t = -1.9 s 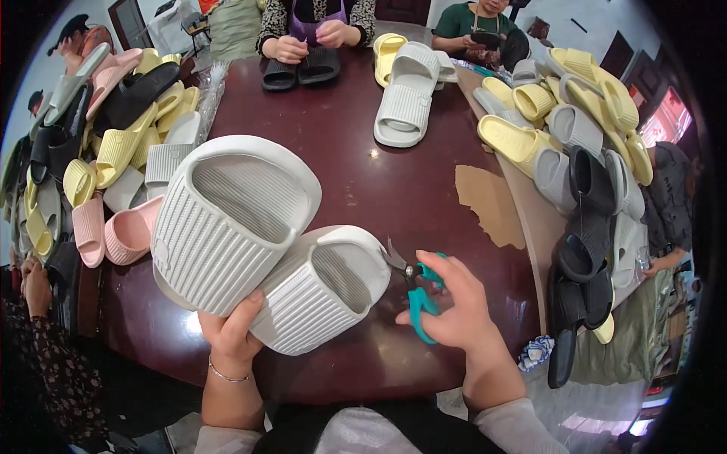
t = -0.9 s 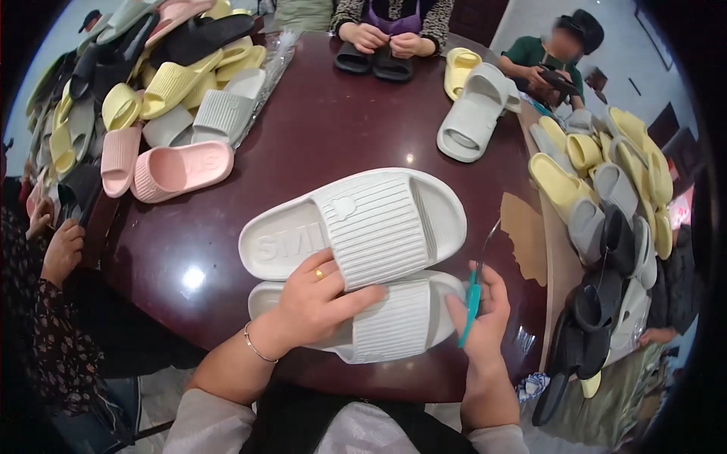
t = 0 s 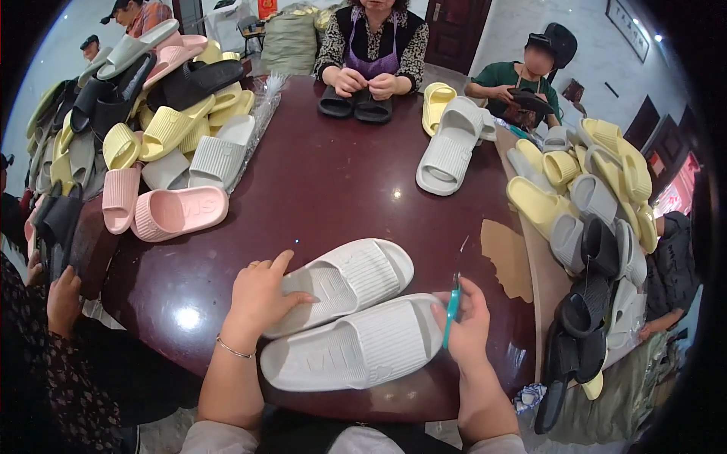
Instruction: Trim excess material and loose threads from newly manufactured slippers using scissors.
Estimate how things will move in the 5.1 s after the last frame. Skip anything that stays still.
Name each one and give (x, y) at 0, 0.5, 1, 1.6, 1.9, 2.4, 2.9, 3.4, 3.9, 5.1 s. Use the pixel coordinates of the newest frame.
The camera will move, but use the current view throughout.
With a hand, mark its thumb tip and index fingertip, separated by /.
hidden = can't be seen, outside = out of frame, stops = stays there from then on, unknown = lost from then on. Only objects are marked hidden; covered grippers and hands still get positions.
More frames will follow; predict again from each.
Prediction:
white ribbed slipper: (341, 284) (323, 228) (282, 206) (291, 196) (328, 199) (341, 205) (352, 207) (337, 199) (223, 261) (176, 268)
white ribbed slipper: (354, 344) (368, 329) (372, 271) (344, 282) (367, 276) (378, 270) (382, 268) (369, 265) (251, 241) (199, 245)
teal-handled scissors: (456, 295) (489, 287) (487, 283) (435, 315) (442, 314) (450, 309) (445, 313) (468, 305) (460, 299) (431, 296)
left hand: (309, 298)/(288, 257) (295, 266)/(278, 271) (270, 243)/(274, 240) (287, 251)/(291, 242) (328, 279)/(317, 244) (350, 310)/(340, 258) (372, 331)/(350, 270) (374, 328)/(365, 274) (288, 275)/(294, 270) (238, 267)/(239, 244)
right hand: (432, 307)/(455, 279) (462, 295)/(482, 272) (474, 290)/(490, 274) (415, 337)/(421, 306) (417, 328)/(431, 302) (425, 318)/(441, 294) (418, 323)/(437, 297) (459, 307)/(472, 288) (456, 297)/(451, 286) (420, 308)/(422, 287)

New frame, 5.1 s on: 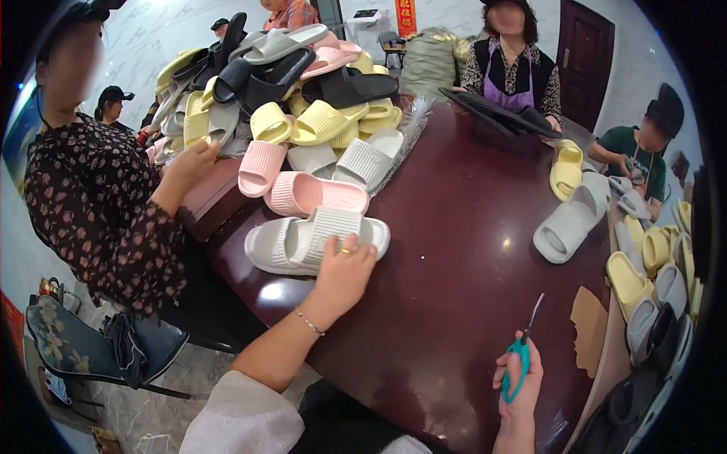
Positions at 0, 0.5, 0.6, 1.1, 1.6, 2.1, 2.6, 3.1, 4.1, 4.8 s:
white ribbed slipper: (298, 247) (274, 240) stops
white ribbed slipper: (335, 236) (306, 233) stops
teal-handled scissors: (521, 346) (486, 361) (489, 355) (502, 355) (486, 351) (542, 362) (604, 445) outside outside outside
black ribbed slipper: (608, 431) (608, 431) (608, 431) (608, 431) (608, 431) (608, 431) (590, 444) (580, 451) (592, 448) (584, 450)
left hand: (363, 267)/(371, 247) (377, 273)/(384, 248) (408, 297)/(421, 273) (479, 332)/(489, 317) (458, 314)/(460, 284) (449, 282)/(451, 285) (451, 279)/(453, 294) (464, 286)/(462, 247) (388, 224)/(359, 199) (456, 317)/(484, 293)
right hand: (510, 354)/(517, 336) (468, 377)/(502, 344) (475, 365)/(512, 331) (485, 371)/(524, 342) (476, 364)/(503, 336) (529, 380)/(565, 353) (597, 446)/(616, 442) (593, 453)/(611, 449) outside outside

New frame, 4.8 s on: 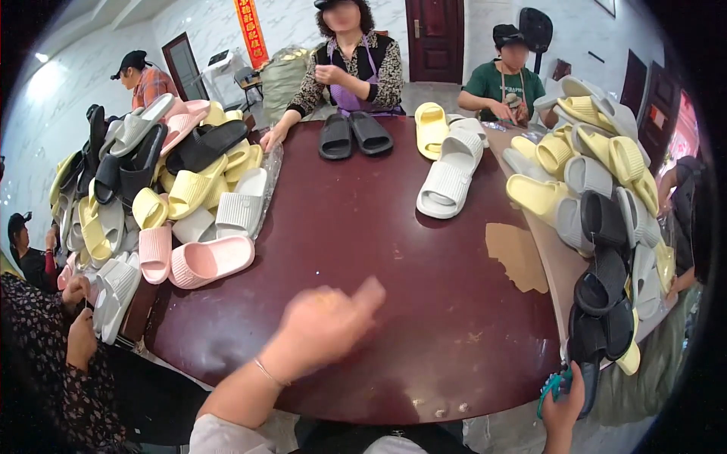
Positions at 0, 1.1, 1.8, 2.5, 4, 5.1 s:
teal-handled scissors: (558, 384) (608, 348) (601, 347) (493, 341) (450, 303) (387, 291)
black ribbed slipper: (585, 352) (588, 347) (584, 345) (481, 260) (395, 283) (411, 293)
black ribbed slipper: (618, 329) (621, 325) (627, 322) (461, 324) (364, 365) (364, 365)
left hand: (358, 311)/(369, 280) (404, 362)/(411, 344) (365, 326)/(361, 292) (382, 338)/(385, 306) (357, 311)/(356, 305) (341, 313)/(343, 314)
right hand: (556, 389)/(574, 365) (602, 342)/(622, 334) (598, 355)/(613, 327) (475, 349)/(497, 314) (456, 317)/(462, 280) (397, 308)/(394, 279)

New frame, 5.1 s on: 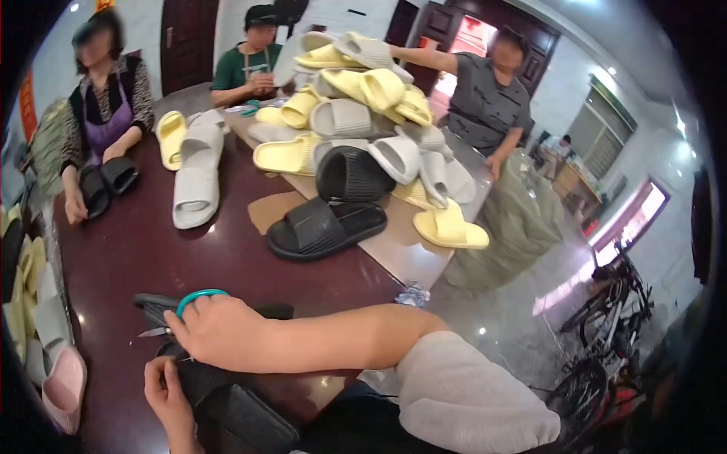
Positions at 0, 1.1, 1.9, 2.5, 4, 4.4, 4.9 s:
teal-handled scissors: (179, 320) (199, 300) (253, 281) (255, 295) (222, 334) (227, 325) (230, 299)
black ribbed slipper: (204, 309) (184, 311) (209, 289) (221, 311) (210, 364) (211, 372) (217, 368)
black ribbed slipper: (227, 403) (227, 403) (227, 403) (227, 403) (157, 400) (179, 409) (177, 396)
thin clear plastic tie: hidden (183, 345) (136, 352) (144, 438) hidden hidden hidden
left hand: (170, 362)/(174, 362) (178, 356)/(180, 353) (146, 361)/(149, 362) (133, 437)/(140, 439) (156, 424)/(120, 405) (177, 429)/(140, 409) (196, 370)/(166, 342)
right hand: (198, 331)/(178, 306) (232, 316)/(202, 292) (249, 297)/(241, 271) (253, 307)/(250, 286) (222, 354)/(214, 326) (221, 321)/(223, 299) (223, 311)/(220, 290)

